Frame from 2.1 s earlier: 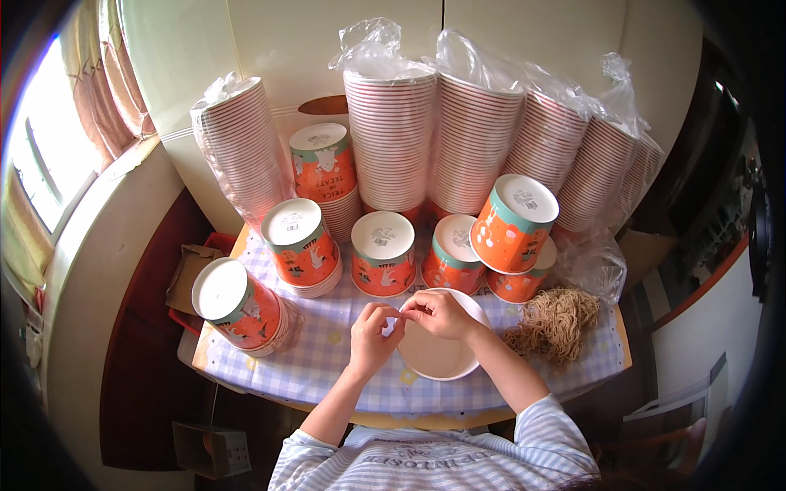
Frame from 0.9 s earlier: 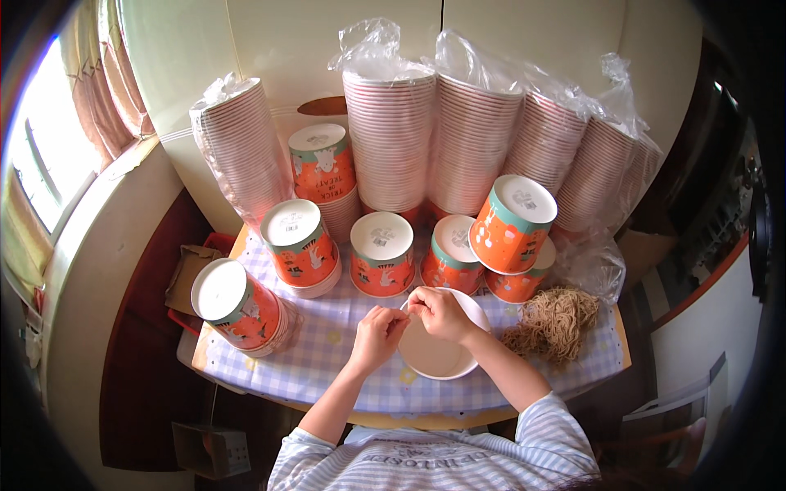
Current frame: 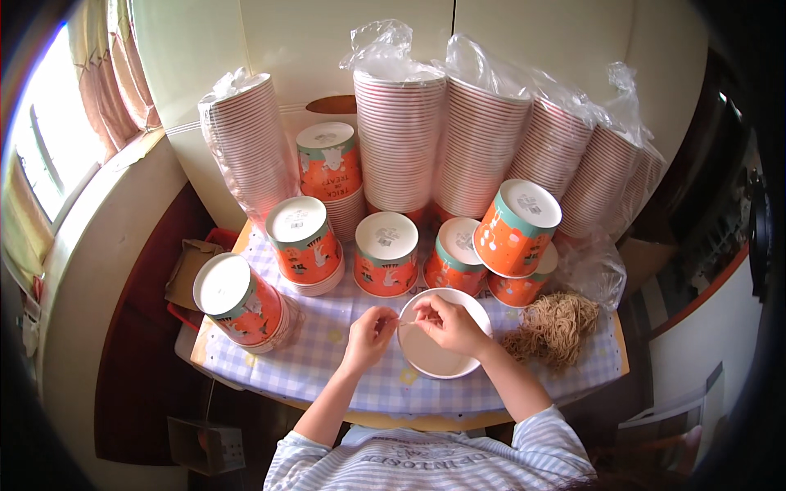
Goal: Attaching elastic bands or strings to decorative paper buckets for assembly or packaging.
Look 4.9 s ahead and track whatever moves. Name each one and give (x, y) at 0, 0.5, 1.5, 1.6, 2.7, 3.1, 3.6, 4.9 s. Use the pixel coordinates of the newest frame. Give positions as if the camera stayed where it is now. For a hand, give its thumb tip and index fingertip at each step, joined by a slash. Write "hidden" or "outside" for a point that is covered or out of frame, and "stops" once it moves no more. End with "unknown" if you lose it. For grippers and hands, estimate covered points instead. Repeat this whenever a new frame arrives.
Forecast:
orange paper bucket with teal band: (445, 333) (451, 332) (440, 326) (439, 325) (444, 324) (442, 325) (440, 323) (430, 310)
tan twine handle: (410, 323) (411, 363) (444, 376) (447, 383) (447, 383) (442, 384) (425, 363) (421, 352)
left hand: (395, 320)/(393, 317) (404, 358)/(410, 364) (405, 362)/(404, 366) (411, 363)/(410, 366) (402, 351)/(399, 352) (408, 357)/(408, 356) (406, 354)/(407, 352) (412, 361)/(412, 363)
right hand: (418, 322)/(417, 310) (417, 369)/(418, 365) (430, 394)/(427, 394) (436, 396)/(432, 392) (432, 397)/(435, 393) (428, 401)/(426, 397) (430, 371)/(422, 364) (422, 357)/(419, 354)

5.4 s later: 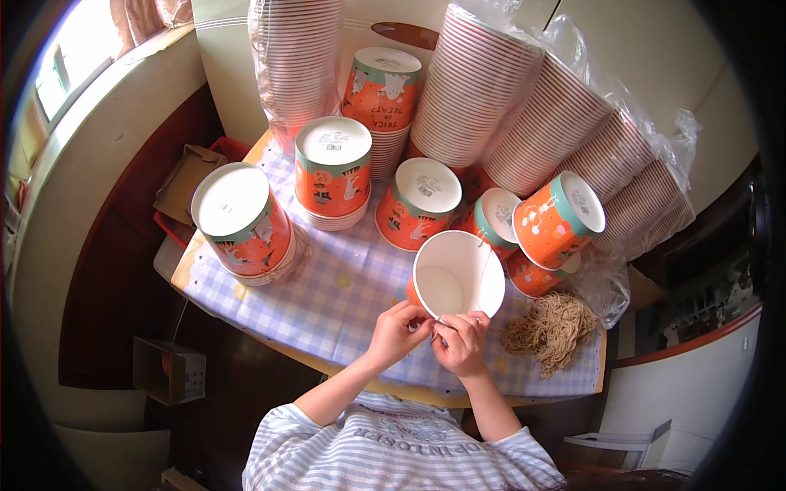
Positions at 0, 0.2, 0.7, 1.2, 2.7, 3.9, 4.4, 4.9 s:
orange paper bucket with teal band: (457, 279) (458, 279) (457, 280) (439, 283) (235, 211) stops
tan twine handle: (438, 322) (439, 321) (472, 315) (483, 329) hidden hidden hidden hidden
left hand: (431, 322)/(428, 315) (430, 321)/(428, 314) (406, 309)/(414, 293) (388, 297)/(395, 292) (194, 220)/(216, 211) (219, 261)/(213, 247) (257, 283)/(257, 279) (253, 276)/(252, 277)

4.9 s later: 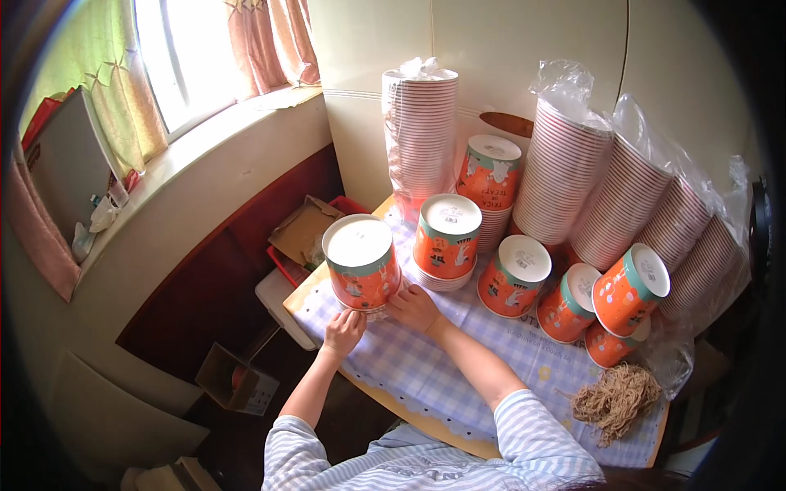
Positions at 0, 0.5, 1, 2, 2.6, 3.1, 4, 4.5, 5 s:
orange paper bucket with teal band: (447, 236) (447, 236) (447, 236) (447, 236) (447, 236) (447, 236) (450, 237) (450, 229) (483, 236)
left hand: (361, 317)/(361, 317) (359, 320)/(359, 318) (358, 323)/(358, 320) (360, 324)/(360, 320) (362, 319)/(362, 319) (363, 320)/(364, 318) (441, 248)/(443, 227) (437, 232)/(440, 224) (431, 236)/(426, 229)
right hand: (395, 310)/(392, 307) (396, 310)/(395, 309) (396, 314)/(391, 310) (393, 317)/(392, 312) (392, 317)/(391, 314) (393, 317)/(391, 312) (451, 395)/(452, 373) (455, 402)/(457, 383) (467, 392)/(473, 377)

